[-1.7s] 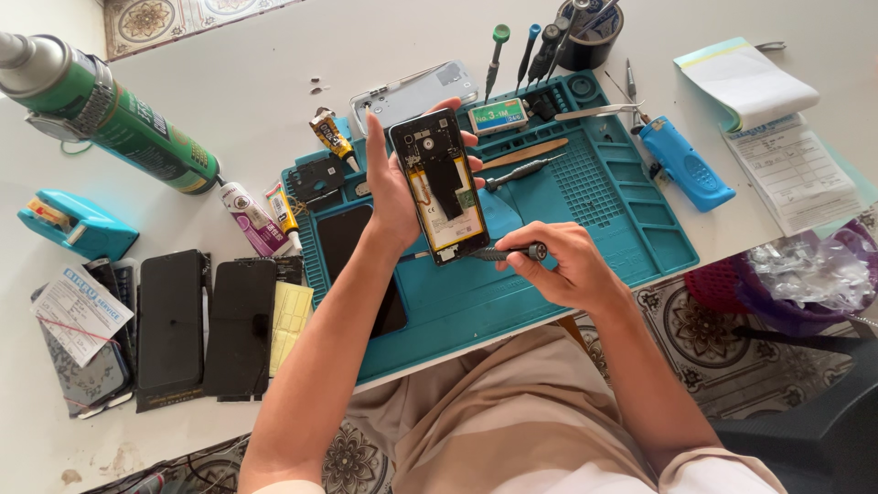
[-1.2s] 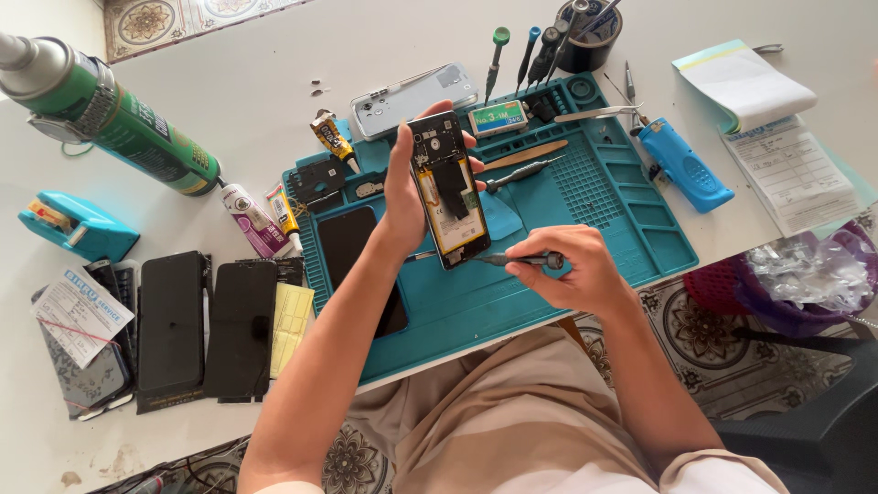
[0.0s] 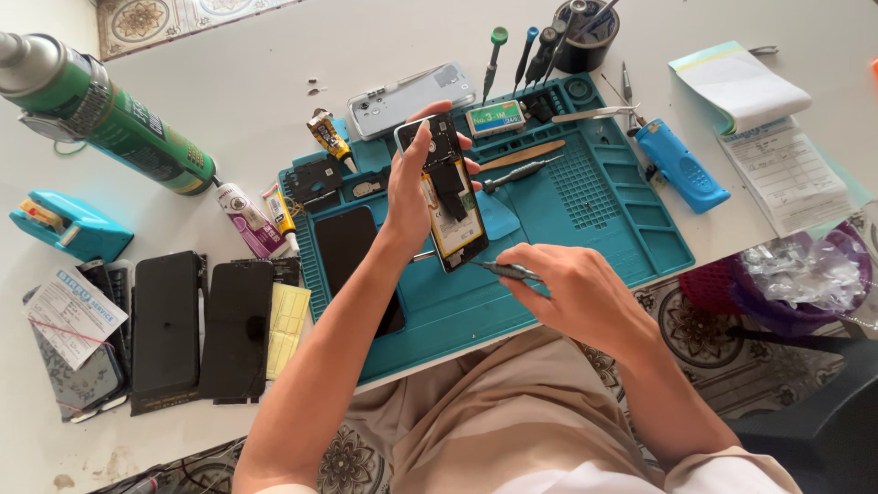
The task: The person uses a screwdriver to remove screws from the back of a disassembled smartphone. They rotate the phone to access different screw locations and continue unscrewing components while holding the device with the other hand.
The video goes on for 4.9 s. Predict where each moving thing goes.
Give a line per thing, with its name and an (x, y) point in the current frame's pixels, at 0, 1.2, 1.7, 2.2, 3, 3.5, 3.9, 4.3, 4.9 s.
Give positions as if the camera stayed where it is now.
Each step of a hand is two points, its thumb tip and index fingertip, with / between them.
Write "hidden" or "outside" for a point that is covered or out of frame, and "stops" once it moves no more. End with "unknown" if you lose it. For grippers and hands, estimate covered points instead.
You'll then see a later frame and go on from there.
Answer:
smartphone with exposed internals: (443, 191) (437, 186) (457, 201) (470, 182) (425, 111) (451, 118) (510, 122) (510, 115) (500, 112)
gray precision screwdriver: (512, 272) (516, 264) (517, 254) (537, 259) (504, 233) (496, 235) (524, 237) stops
left hand: (418, 131)/(445, 101) (399, 121)/(431, 95) (407, 134)/(458, 104) (435, 159)/(487, 123) (430, 141)/(469, 118) (406, 160)/(479, 126) (483, 172)/(495, 140) (481, 170)/(492, 132) (470, 157)/(496, 139)
right hand: (501, 284)/(504, 263) (512, 275)/(520, 258) (484, 289)/(501, 245) (493, 270)/(510, 229) (497, 240)/(497, 212) (490, 243)/(492, 216) (508, 230)/(513, 225) (502, 241)/(509, 228) (507, 243)/(515, 227)

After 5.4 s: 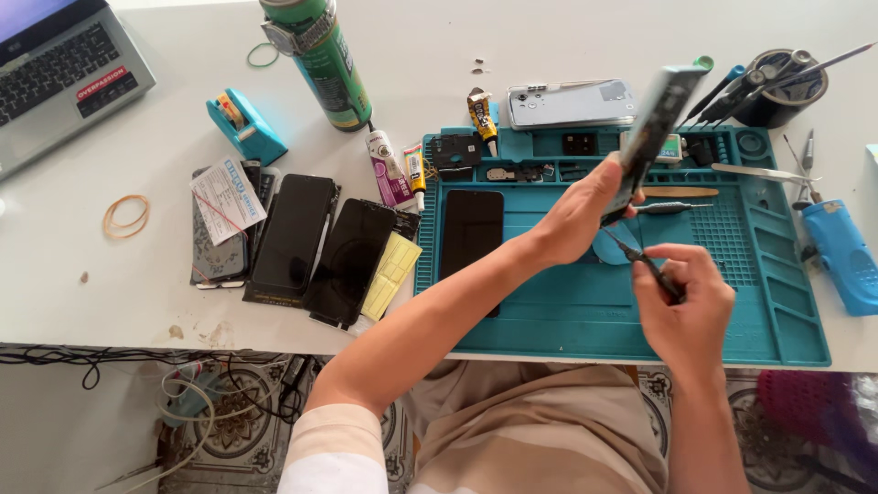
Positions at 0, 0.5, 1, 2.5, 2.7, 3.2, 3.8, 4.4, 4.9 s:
smartphone with exposed internals: (648, 140) (603, 126) (610, 138) (612, 201) (611, 200) (590, 236) stops
gray precision screwdriver: (645, 263) (661, 284) (723, 265) (771, 260) (785, 261) (729, 253) (716, 252) stops
left hand: (614, 161)/(652, 167) (562, 125)/(629, 148) (588, 135)/(637, 146) (583, 139)/(656, 166) (580, 136)/(646, 139) (596, 139)/(663, 207) (598, 149)/(663, 204) stops
right hand: (641, 263)/(652, 254) (640, 270)/(638, 268) (717, 261)/(720, 253) (773, 245)/(770, 249) (786, 251)/(785, 250) (742, 269)/(751, 249) (727, 262)/(732, 245) (720, 260)/(726, 243) (719, 260)/(727, 242)

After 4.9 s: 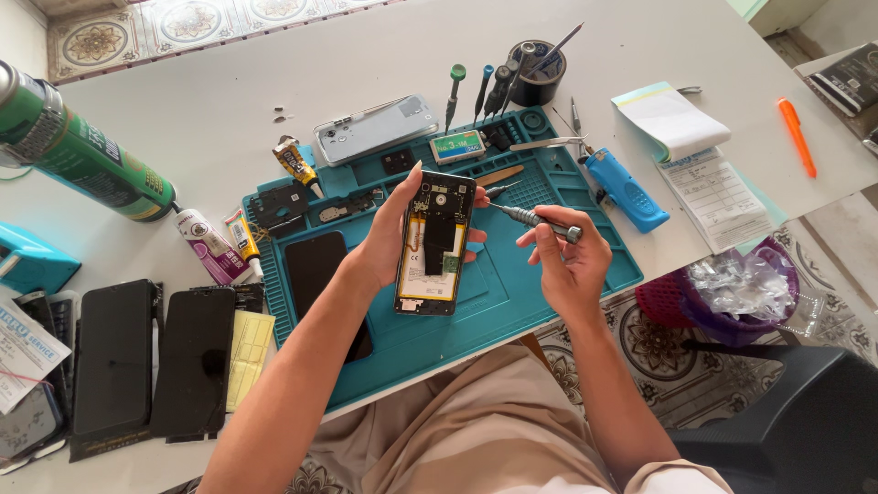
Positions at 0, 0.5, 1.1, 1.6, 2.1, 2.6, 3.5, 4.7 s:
gray precision screwdriver: (532, 220) (532, 220) (530, 219) (528, 221) (529, 219) (534, 219) (537, 230) (515, 236)
left hand: (413, 165)/(480, 191) (416, 167)/(480, 190) (416, 167)/(480, 191) (416, 168)/(480, 189) (416, 168)/(479, 188) (413, 167)/(481, 187) (461, 256)/(493, 197) (461, 259)/(493, 198)
right hand: (540, 225)/(541, 209) (538, 224)/(539, 209) (535, 225)/(537, 210) (532, 226)/(532, 213) (532, 225)/(532, 211) (537, 225)/(539, 209) (540, 236)/(548, 223) (516, 239)/(523, 226)

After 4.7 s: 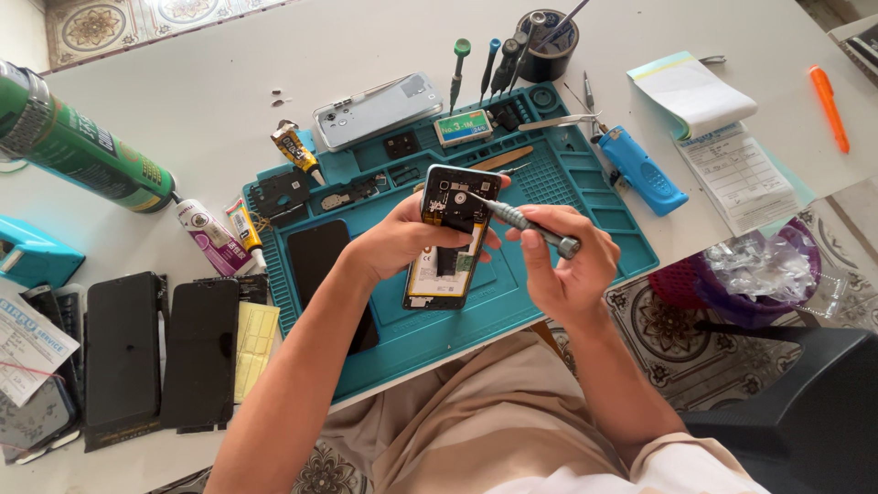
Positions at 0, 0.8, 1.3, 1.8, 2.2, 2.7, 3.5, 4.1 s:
gray precision screwdriver: (524, 222) (532, 216) (526, 186) (529, 182) (524, 193) stops
left hand: (468, 247)/(500, 182) (473, 250)/(499, 176) (465, 243)/(487, 183) (460, 242)/(482, 206) (468, 240)/(481, 228) stops
right hand: (525, 226)/(532, 212) (528, 217)/(540, 204) (510, 194)/(539, 175) (514, 181)/(543, 149) (504, 194)/(517, 183) (503, 177)/(523, 175) (495, 205)/(500, 191) (503, 206)/(504, 186)

